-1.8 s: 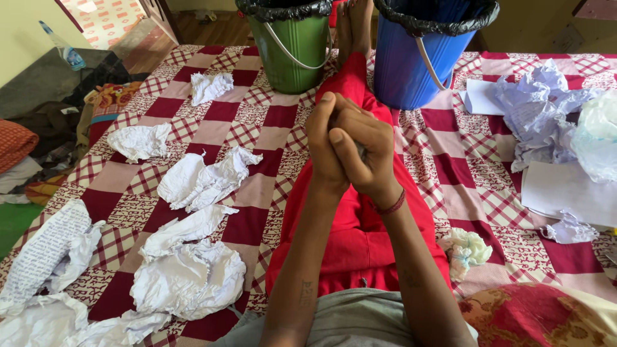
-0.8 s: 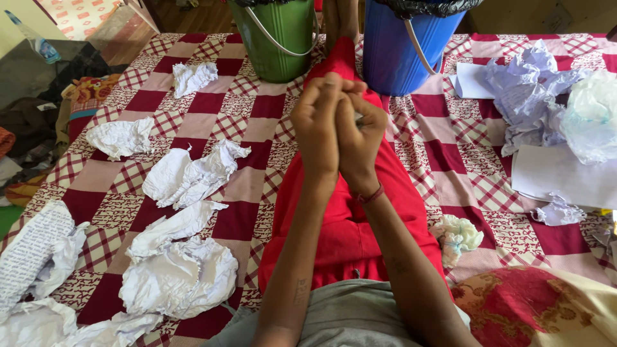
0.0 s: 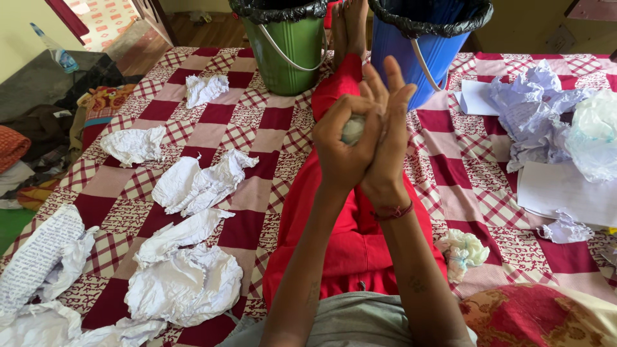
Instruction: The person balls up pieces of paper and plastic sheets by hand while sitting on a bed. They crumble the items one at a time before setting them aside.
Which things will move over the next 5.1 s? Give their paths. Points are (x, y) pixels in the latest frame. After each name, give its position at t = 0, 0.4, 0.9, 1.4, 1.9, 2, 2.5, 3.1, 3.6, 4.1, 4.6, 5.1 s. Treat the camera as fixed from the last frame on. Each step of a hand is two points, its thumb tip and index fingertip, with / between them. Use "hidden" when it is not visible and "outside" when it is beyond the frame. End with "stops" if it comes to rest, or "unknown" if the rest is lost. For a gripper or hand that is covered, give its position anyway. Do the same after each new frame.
whitish crumpled plastic sheet: (354, 129) (333, 138) (305, 120) (324, 82) (324, 60) (316, 52) outside hidden hidden hidden hidden hidden
crumpled white paper with handwriting: (219, 181) (219, 181) (219, 181) (219, 181) (219, 181) (219, 181) (219, 181) (219, 181) (219, 181) (249, 129) (277, 95) (373, 89)
left hand: (377, 108)/(373, 111) (329, 104)/(334, 132) (269, 105)/(280, 91) (299, 78)/(310, 65) (315, 57)/(310, 46) (307, 50)/(303, 43) outside (265, 21)/(271, 36) (244, 141)/(228, 114) (258, 114)/(250, 110) (242, 54)/(258, 58) (368, 83)/(343, 87)
right hand: (414, 95)/(393, 59) (385, 96)/(361, 61) (325, 121)/(310, 97) (336, 86)/(337, 63) (337, 56)/(332, 50) (334, 47)/(328, 47) outside (314, 6)/(307, 19) (312, 65)/(305, 73) (296, 124)/(289, 124) (319, 117)/(304, 115) (391, 92)/(396, 80)

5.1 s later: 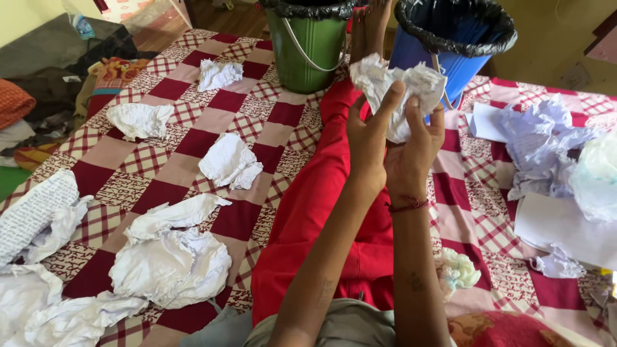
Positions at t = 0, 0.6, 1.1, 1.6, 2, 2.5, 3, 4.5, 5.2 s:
crumpled white paper with handwriting: (397, 93) (385, 94) (383, 97) (390, 97) (385, 96) (362, 92) (395, 77) (375, 65) (404, 73)
left hand: (391, 89)/(364, 91) (367, 92)/(351, 86) (353, 90)/(353, 87) (348, 92)/(346, 80) (386, 90)/(385, 90) (339, 76)/(357, 77) (406, 95)/(403, 84) (364, 85)/(363, 76) (391, 102)/(393, 98)
right hand: (412, 102)/(419, 91) (417, 99)/(421, 104) (419, 102)/(415, 100) (408, 97)/(403, 92) (404, 98)/(397, 100) (385, 110)/(367, 125) (410, 105)/(408, 86) (389, 116)/(391, 88) (416, 98)/(427, 95)

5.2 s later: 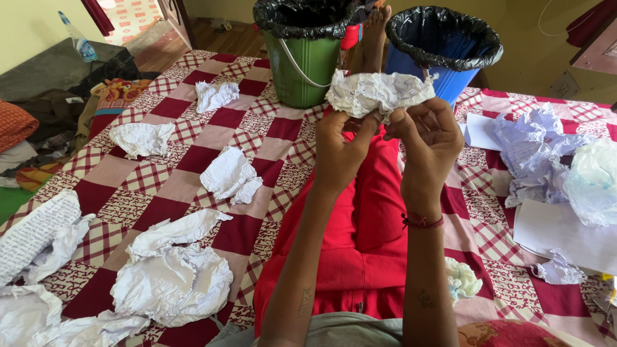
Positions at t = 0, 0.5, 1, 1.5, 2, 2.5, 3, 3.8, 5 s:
crumpled white paper with handwriting: (380, 93) (390, 92) (391, 89) (377, 91) (394, 88) (400, 87) (400, 97) (401, 105) (418, 79)
left hand: (376, 117)/(377, 113) (386, 114)/(385, 100) (389, 117)/(394, 108) (380, 116)/(373, 102) (401, 127)/(396, 106) (394, 114)/(393, 97) (360, 100)/(367, 97) (358, 109)/(354, 133) (387, 126)/(377, 100)
right hand: (398, 112)/(409, 109) (417, 110)/(420, 99) (420, 115)/(422, 107) (392, 120)/(403, 103) (414, 111)/(422, 102) (412, 113)/(424, 101) (416, 115)/(430, 103) (417, 126)/(427, 93) (434, 115)/(445, 91)

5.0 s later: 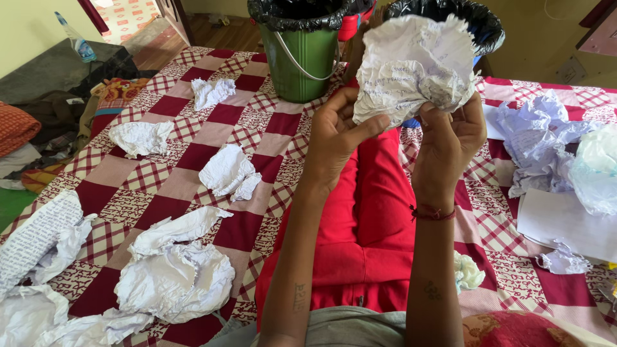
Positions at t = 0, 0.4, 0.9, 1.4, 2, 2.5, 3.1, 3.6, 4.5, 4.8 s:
crumpled white paper with handwriting: (415, 69) (410, 82) (407, 88) (406, 89) (407, 88) (380, 89) (355, 89) (365, 75) (406, 63) (399, 65)
left hand: (383, 118)/(373, 92) (368, 101)/(378, 102) (376, 112)/(375, 101) (377, 123)/(377, 95) (343, 94)/(359, 74) (372, 120)/(360, 102) (352, 112)/(346, 90) (363, 113)/(361, 91) (380, 126)/(378, 92) (375, 119)/(371, 95)
right hand: (431, 106)/(442, 81) (429, 105)/(442, 80) (425, 105)/(438, 88) (425, 107)/(438, 89) (431, 102)/(442, 81) (407, 103)/(412, 87) (386, 109)/(390, 88) (381, 114)/(390, 86) (415, 114)/(426, 104) (401, 118)/(408, 112)

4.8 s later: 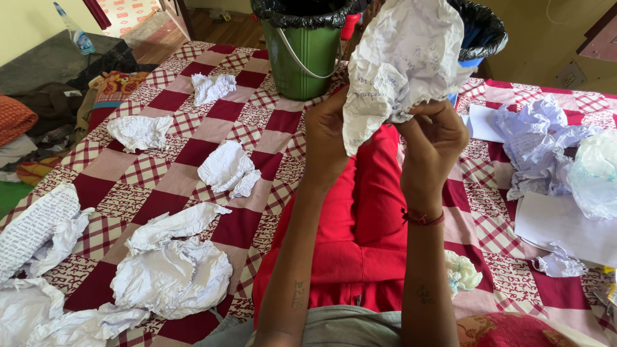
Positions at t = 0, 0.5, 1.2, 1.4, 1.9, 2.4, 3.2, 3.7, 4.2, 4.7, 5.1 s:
crumpled white paper with handwriting: (405, 66) (402, 72) (415, 82) (420, 84) (398, 87) (421, 92) (410, 91) (412, 91) (423, 89) (422, 74) (395, 64)
left hand: (380, 120)/(377, 96) (373, 118)/(363, 80) (384, 115)/(391, 104) (379, 111)/(385, 110) (368, 108)/(366, 92) (392, 114)/(387, 91) (383, 100)/(376, 83) (375, 104)/(370, 85) (388, 129)/(389, 89) (389, 116)/(386, 90) (364, 102)/(354, 88)
right hand: (406, 119)/(413, 114) (391, 118)/(397, 108) (410, 118)/(414, 108) (408, 122)/(440, 91) (390, 128)/(395, 112) (409, 123)/(413, 115) (398, 118)/(408, 109) (400, 122)/(416, 109) (434, 124)/(426, 97) (415, 114)/(412, 96) (403, 107)/(401, 100)

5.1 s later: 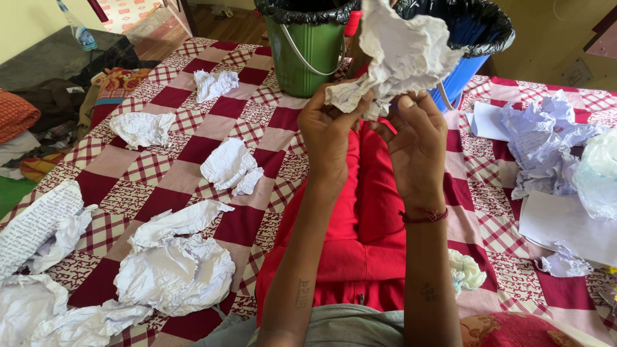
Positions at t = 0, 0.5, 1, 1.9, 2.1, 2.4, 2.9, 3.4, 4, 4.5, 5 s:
crumpled white paper with handwriting: (400, 60) (403, 75) (352, 89) (354, 88) (361, 92) (357, 89) (374, 95) (379, 105) (373, 104) (366, 106) (379, 126)
left hand: (368, 98)/(358, 84) (378, 100)/(374, 91) (354, 95)/(346, 81) (354, 87)/(334, 72) (354, 89)/(338, 76) (330, 86)/(324, 76) (353, 85)/(347, 83) (360, 84)/(356, 83) (343, 84)/(346, 81) (346, 87)/(342, 86) (381, 106)/(378, 108)
right hand: (407, 104)/(406, 96) (411, 96)/(409, 82) (360, 118)/(359, 102) (389, 103)/(381, 89) (391, 104)/(387, 89) (404, 104)/(394, 95) (423, 101)/(412, 75) (442, 93)/(432, 111) (443, 90)/(434, 97) (423, 105)/(426, 83) (403, 105)/(397, 109)

